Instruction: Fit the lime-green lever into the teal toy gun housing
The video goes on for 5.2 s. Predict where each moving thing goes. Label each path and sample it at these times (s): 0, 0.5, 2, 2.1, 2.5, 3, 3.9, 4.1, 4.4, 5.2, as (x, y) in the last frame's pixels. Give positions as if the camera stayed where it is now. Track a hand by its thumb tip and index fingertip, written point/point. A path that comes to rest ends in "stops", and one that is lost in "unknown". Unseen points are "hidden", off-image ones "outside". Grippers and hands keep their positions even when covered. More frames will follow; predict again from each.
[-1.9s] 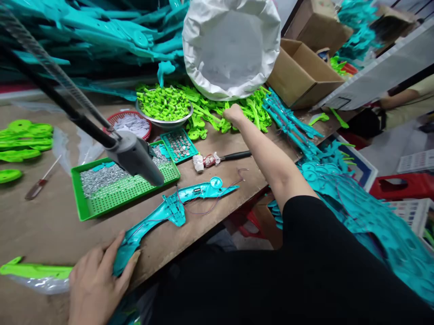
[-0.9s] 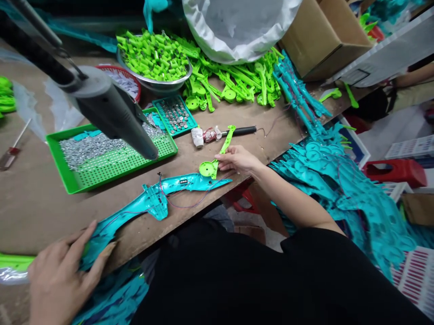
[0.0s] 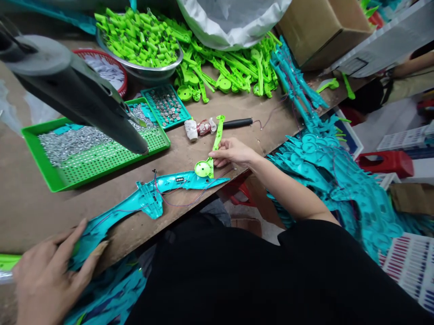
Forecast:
lime-green lever: (214, 150) (216, 153) (198, 177) (197, 178) (197, 178) (196, 181) (195, 180) (198, 176) (197, 179) (200, 174)
teal toy gun housing: (146, 198) (148, 198) (105, 216) stops
thin red and blue wire: (182, 204) (182, 204) (175, 175) (170, 173) (175, 174) (173, 184) (173, 209) (174, 214) (174, 213) (139, 224)
right hand: (206, 156)/(213, 154) (206, 159)/(215, 155) (200, 173)/(196, 159) (193, 175)/(189, 161) (196, 175)/(186, 161) (193, 179)/(177, 168) (208, 178)/(185, 165) (212, 181)/(191, 168) (204, 181)/(194, 159) (203, 171)/(197, 169)

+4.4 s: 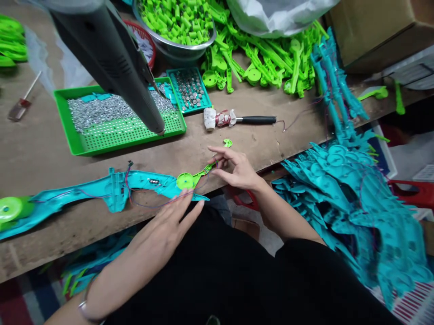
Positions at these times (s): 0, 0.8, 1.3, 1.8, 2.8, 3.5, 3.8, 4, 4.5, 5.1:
lime-green lever: (206, 169) (210, 165) (214, 159) (215, 158) (214, 158) (214, 159) (213, 160) (210, 164) (207, 168) (206, 169)
thin red and blue wire: (178, 198) (143, 202) hidden hidden hidden hidden hidden hidden (147, 203) (145, 208)
left hand: (178, 223)/(205, 207) (209, 192)/(206, 166) (209, 192)/(204, 179) (210, 193)/(205, 178) (210, 191)/(207, 179) (209, 192)/(206, 179) (205, 183)/(207, 170) (200, 179)/(198, 166) (198, 181)/(196, 181) (192, 182)/(192, 178)
right hand: (213, 172)/(208, 149) (214, 162)/(208, 159) (224, 154)/(220, 153) (231, 158)/(222, 151) (224, 153)/(221, 149) (225, 164)/(213, 156) (229, 156)/(224, 146) (219, 158)/(211, 157) (206, 167)/(201, 171) (204, 168)/(201, 170)

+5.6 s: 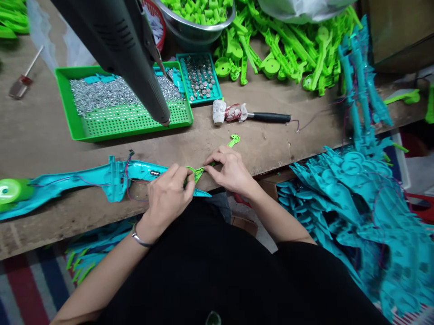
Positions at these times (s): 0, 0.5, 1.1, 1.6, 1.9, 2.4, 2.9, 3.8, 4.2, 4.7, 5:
thin red and blue wire: (143, 200) (142, 197) (142, 198) (141, 198) (138, 200) (137, 200) (137, 202) (136, 202) (137, 202) (177, 171) (177, 171)
left hand: (191, 174)/(190, 176) (189, 173)/(192, 173) (191, 172)/(188, 176) (192, 173)/(189, 176) (192, 178)/(189, 179) (188, 183)/(189, 180) (185, 187)/(193, 174) (184, 188)/(194, 174) (186, 186)/(193, 175) (177, 172)/(176, 173) (174, 171)/(173, 174)
right hand: (207, 166)/(205, 167) (208, 167)/(205, 168) (205, 167)/(205, 168) (199, 170)/(201, 169) (199, 170)/(201, 169) (199, 170)/(202, 171) (198, 170)/(202, 170) (198, 170)/(202, 170) (199, 170)/(203, 171) (198, 170)/(203, 171) (199, 169)/(192, 172)

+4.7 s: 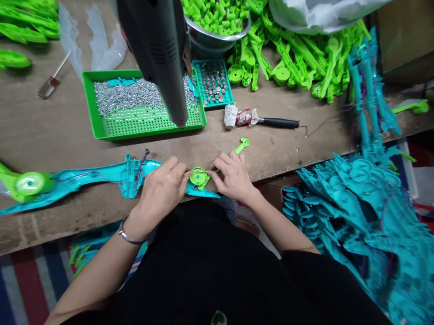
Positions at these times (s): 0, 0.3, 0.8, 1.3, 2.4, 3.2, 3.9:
thin red and blue wire: (189, 172) (189, 172) (195, 177) (190, 173) (178, 171) (181, 172) (177, 172)
left hand: (190, 172)/(188, 173) (187, 171)/(185, 174) (193, 181)/(190, 183) (186, 171)/(184, 174) (172, 170)/(174, 174) (175, 168)/(174, 172) (178, 186)/(177, 177)
right hand: (209, 171)/(213, 172) (210, 170)/(203, 173) (210, 170)/(202, 175) (211, 171)/(201, 175) (191, 181)/(182, 176) stops

